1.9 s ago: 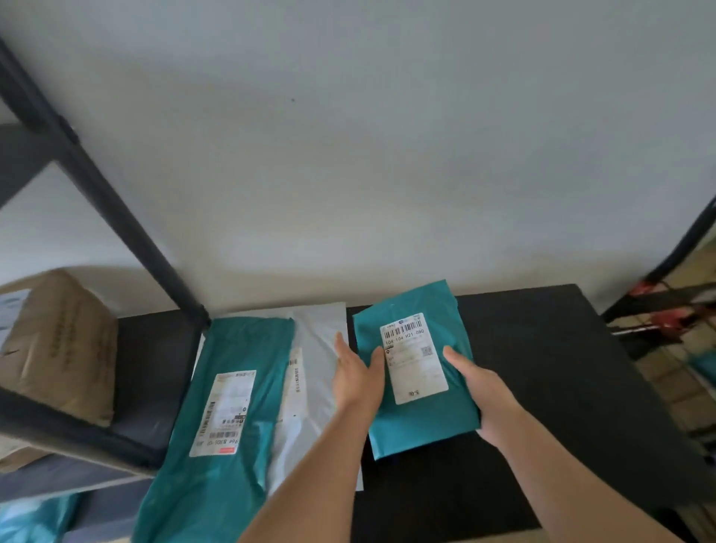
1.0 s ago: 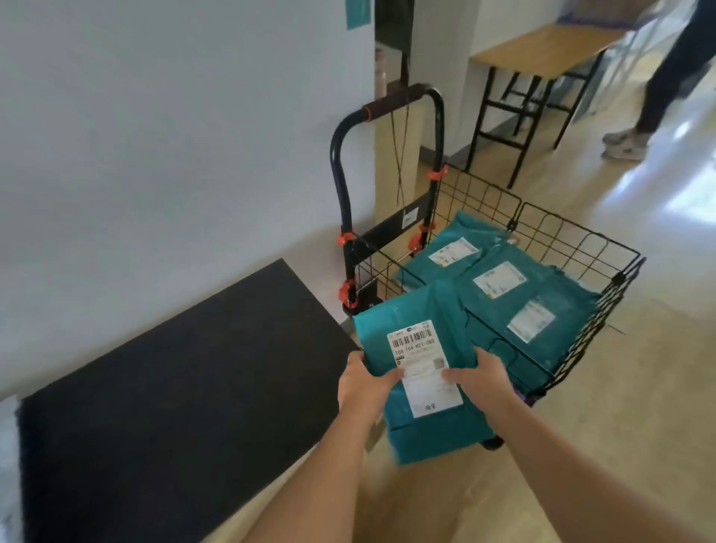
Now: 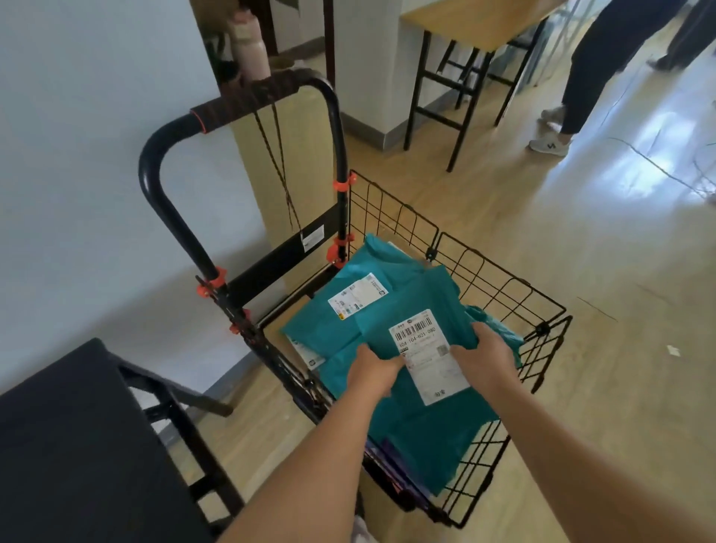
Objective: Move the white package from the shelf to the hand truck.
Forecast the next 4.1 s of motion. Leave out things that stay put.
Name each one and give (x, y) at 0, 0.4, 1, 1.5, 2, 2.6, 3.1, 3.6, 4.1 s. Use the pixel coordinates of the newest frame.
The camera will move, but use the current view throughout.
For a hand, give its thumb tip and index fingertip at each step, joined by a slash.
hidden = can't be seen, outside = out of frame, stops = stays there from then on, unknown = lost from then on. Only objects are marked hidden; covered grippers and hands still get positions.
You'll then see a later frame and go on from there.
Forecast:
small teal mailer bag: (427, 360) (416, 380) (414, 406) (412, 413) stops
left hand: (406, 355)/(380, 349) (382, 388)/(367, 383) (395, 411)/(360, 417) (389, 396)/(374, 395) (323, 461)/(310, 449) outside outside outside outside
right hand: (455, 345)/(461, 329) (436, 358)/(436, 356) (432, 375)/(428, 372) (412, 362)/(414, 368) (338, 420)/(331, 413) outside outside outside outside

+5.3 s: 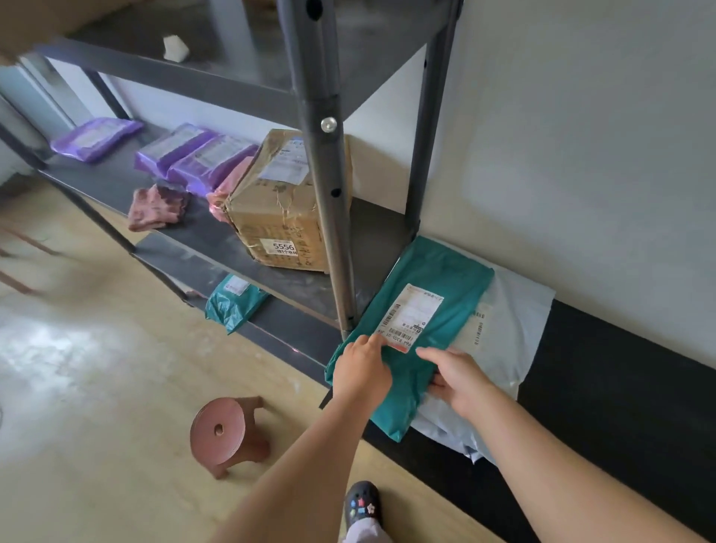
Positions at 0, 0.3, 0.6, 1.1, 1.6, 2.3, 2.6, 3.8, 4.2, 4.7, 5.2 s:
long teal mailer bag: (409, 325) (414, 325) (456, 330) (534, 414) outside outside outside outside outside outside outside
left hand: (375, 356)/(385, 337) (385, 345)/(398, 332) (420, 332)/(439, 311) (551, 377)/(633, 380) outside outside outside outside outside outside outside
right hand: (411, 353)/(414, 352) (411, 356)/(420, 346) (469, 364)/(464, 344) (600, 429)/(603, 459) outside outside outside unknown

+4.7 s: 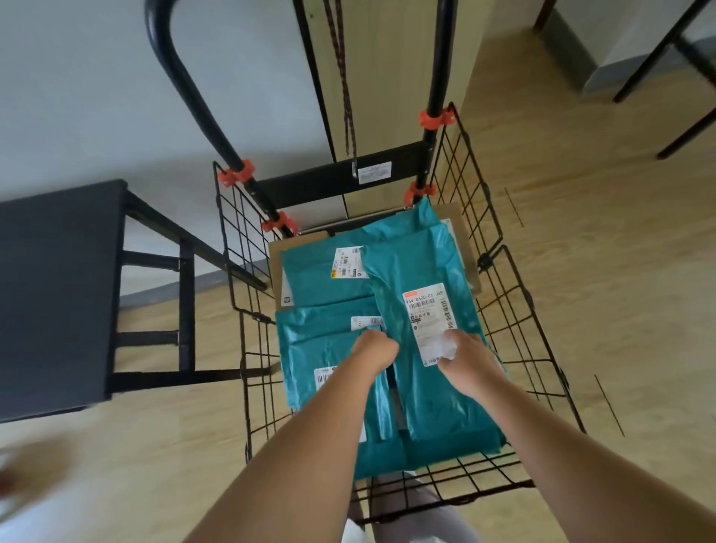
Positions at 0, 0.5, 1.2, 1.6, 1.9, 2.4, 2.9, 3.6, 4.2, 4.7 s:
long teal mailer bag: (432, 334) (434, 305) stops
left hand: (389, 349)/(393, 351) (349, 358)/(351, 351) (182, 431)/(178, 393) outside/(52, 513) outside outside outside outside outside outside
right hand: (443, 359)/(444, 331) (404, 349)/(400, 330) (225, 396)/(225, 377) (89, 512)/(96, 486) outside outside outside outside outside outside

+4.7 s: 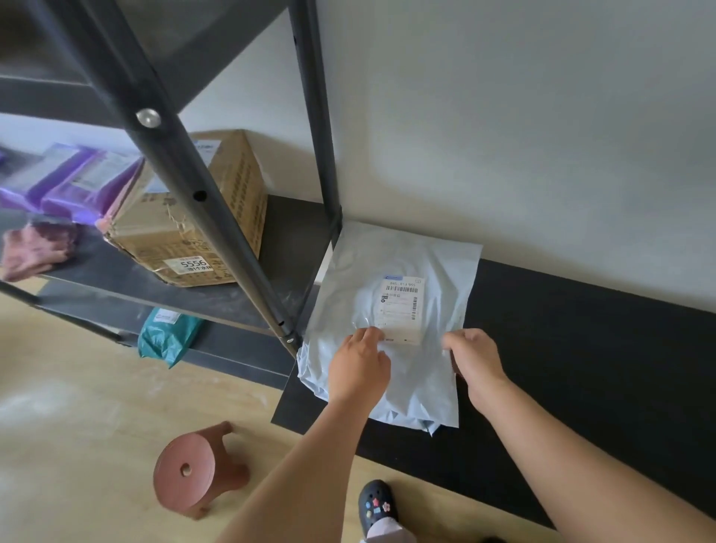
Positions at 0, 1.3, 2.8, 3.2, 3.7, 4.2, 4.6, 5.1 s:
white package with blue-marked label: (394, 319) (679, 481) outside outside outside outside outside outside
left hand: (377, 348)/(381, 330) (637, 423)/(576, 370) outside outside outside outside outside outside
right hand: (446, 347)/(447, 349) outside outside outside outside outside outside outside

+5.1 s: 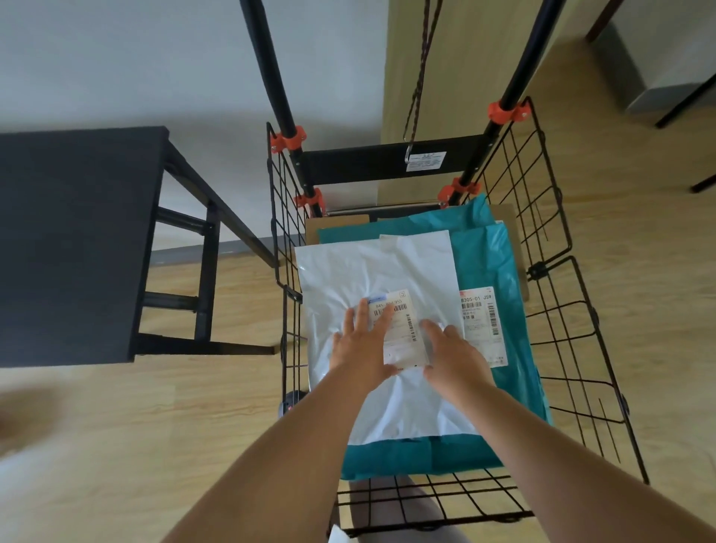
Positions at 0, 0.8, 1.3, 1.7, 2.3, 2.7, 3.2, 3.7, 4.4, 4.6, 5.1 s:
left hand: (397, 365)/(386, 300) (318, 352)/(313, 300) (118, 435)/(107, 373) outside outside outside outside outside outside outside outside
right hand: (430, 361)/(423, 319) (349, 327)/(351, 300) (121, 408)/(127, 376) outside outside outside outside outside outside outside outside

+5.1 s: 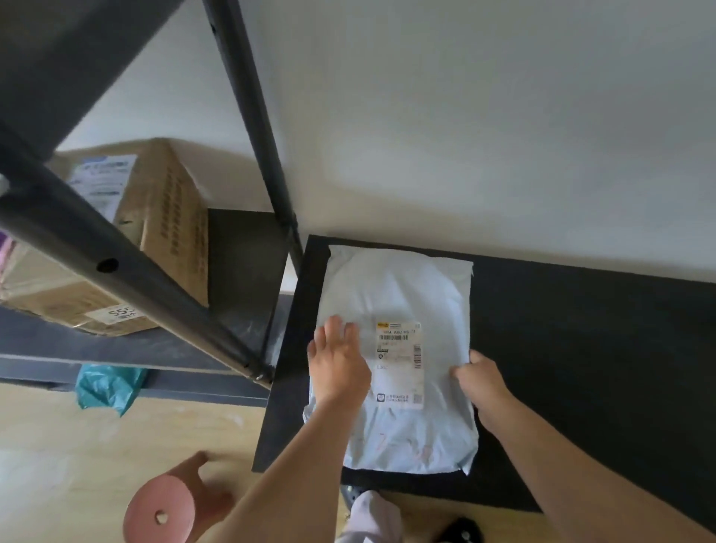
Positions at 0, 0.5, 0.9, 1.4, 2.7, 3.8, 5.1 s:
white package with yellow-marked label: (397, 358) (483, 385) (597, 445) outside outside outside outside
left hand: (345, 355)/(352, 329) (410, 353)/(390, 316) (501, 405)/(497, 378) (689, 529)/(683, 488) outside outside outside
right hand: (456, 375)/(446, 357) (548, 407)/(530, 394) (666, 482)/(648, 462) outside outside outside outside

